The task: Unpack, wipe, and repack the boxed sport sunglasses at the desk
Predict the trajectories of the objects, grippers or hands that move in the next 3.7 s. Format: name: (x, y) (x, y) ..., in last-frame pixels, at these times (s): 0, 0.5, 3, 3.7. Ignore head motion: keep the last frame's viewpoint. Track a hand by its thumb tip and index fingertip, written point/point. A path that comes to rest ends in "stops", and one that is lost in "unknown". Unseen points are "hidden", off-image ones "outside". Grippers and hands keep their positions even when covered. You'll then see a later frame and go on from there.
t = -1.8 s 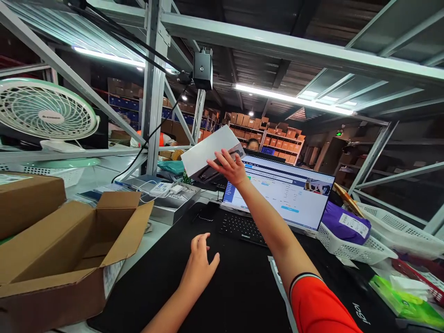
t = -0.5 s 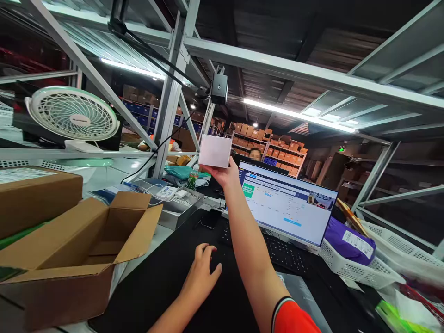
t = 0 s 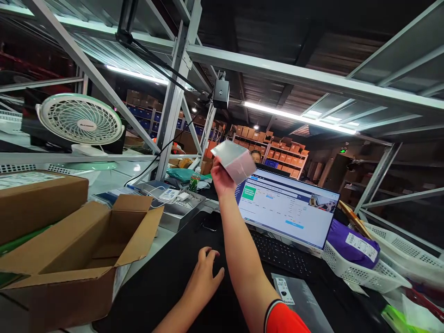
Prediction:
grey sunglasses box: (234, 161) (236, 161) (237, 268) (237, 268)
frosted Wakening zip bag: (302, 302) (302, 302) outside (348, 316)
black fabric band: hidden hidden (318, 324) (331, 322)
left hand: (221, 269)/(218, 257) (220, 264)/(218, 254) (296, 318)/(274, 327) (286, 289)/(274, 281)
right hand: (230, 165)/(220, 158) (239, 163)/(225, 164) (317, 304)/(321, 283) (340, 330)/(333, 316)

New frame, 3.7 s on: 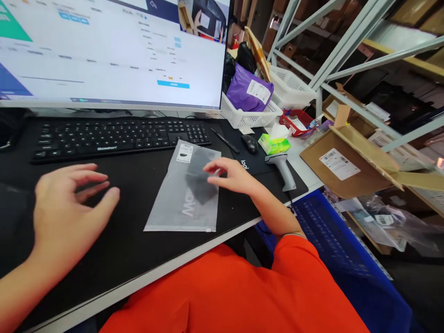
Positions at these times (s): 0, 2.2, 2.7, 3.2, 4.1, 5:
frosted Wakening zip bag: (187, 190) (182, 165) (149, 138) (137, 123) (129, 195) (131, 201)
black fabric band: (200, 182) (195, 162) (178, 158) (155, 153) (146, 188) (238, 113)
left hand: (127, 190)/(115, 187) (199, 189)/(183, 189) (155, 100)/(146, 117) outside/(142, 44) (100, 182)/(110, 185) unknown
right hand: (207, 184)/(203, 176) (201, 184)/(205, 194) (197, 134)/(189, 147) (165, 90)/(175, 108) (180, 196)/(177, 197) (226, 82)/(231, 73)

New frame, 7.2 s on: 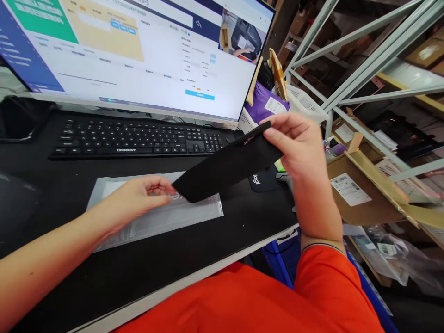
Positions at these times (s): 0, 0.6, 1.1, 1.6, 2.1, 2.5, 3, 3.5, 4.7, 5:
frosted Wakening zip bag: (158, 213) (149, 216) (152, 215) (182, 206) (186, 200) (173, 201) (148, 169) (157, 172) (126, 152) hidden
black fabric band: (225, 166) (288, 162) (270, 130) (254, 12) (239, 52) (181, 162) (167, 157) (176, 165) (169, 161) (130, 164)
left hand: (172, 194)/(171, 191) (204, 190)/(209, 182) (202, 167)/(201, 168) (200, 134)/(208, 138) (191, 114)/(201, 124) (172, 77)/(191, 92) (173, 51)/outside (178, 122)/(170, 102) (152, 85)/(158, 80) (133, 69)/(133, 98)
right hand: (260, 128)/(261, 127) (309, 133)/(313, 124) (288, 93)/(296, 85) unknown

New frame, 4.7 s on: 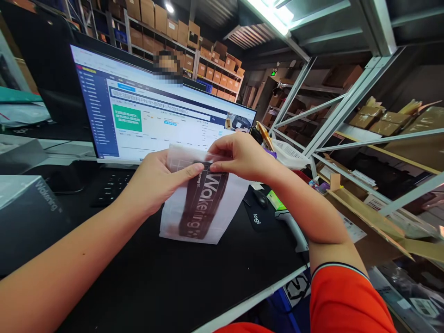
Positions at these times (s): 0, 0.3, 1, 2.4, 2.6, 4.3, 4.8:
grey sunglasses box: (29, 218) (29, 218) (29, 218) hidden hidden outside (32, 239)
frosted Wakening zip bag: (201, 196) (185, 200) (172, 194) (184, 260) (184, 259) (154, 242) (154, 242)
black fabric band: (203, 202) (190, 203) (177, 196) (184, 254) (187, 252) (157, 219) (157, 219)
grey handheld barcode scanner: (293, 228) hidden hidden hidden (290, 220) (223, 231) (189, 248)
left hand: (205, 166)/(199, 158) (200, 162)/(190, 170) (177, 152)/(175, 149) (182, 230)/(176, 221) (182, 231)/(177, 226) (44, 245)/outside unknown
right hand: (211, 168)/(209, 164) (180, 153)/(179, 150) (176, 142)/(178, 148) (261, 207)/(259, 204) (283, 211)/(284, 206) (216, 253)/(218, 248) (202, 277)/(192, 268)

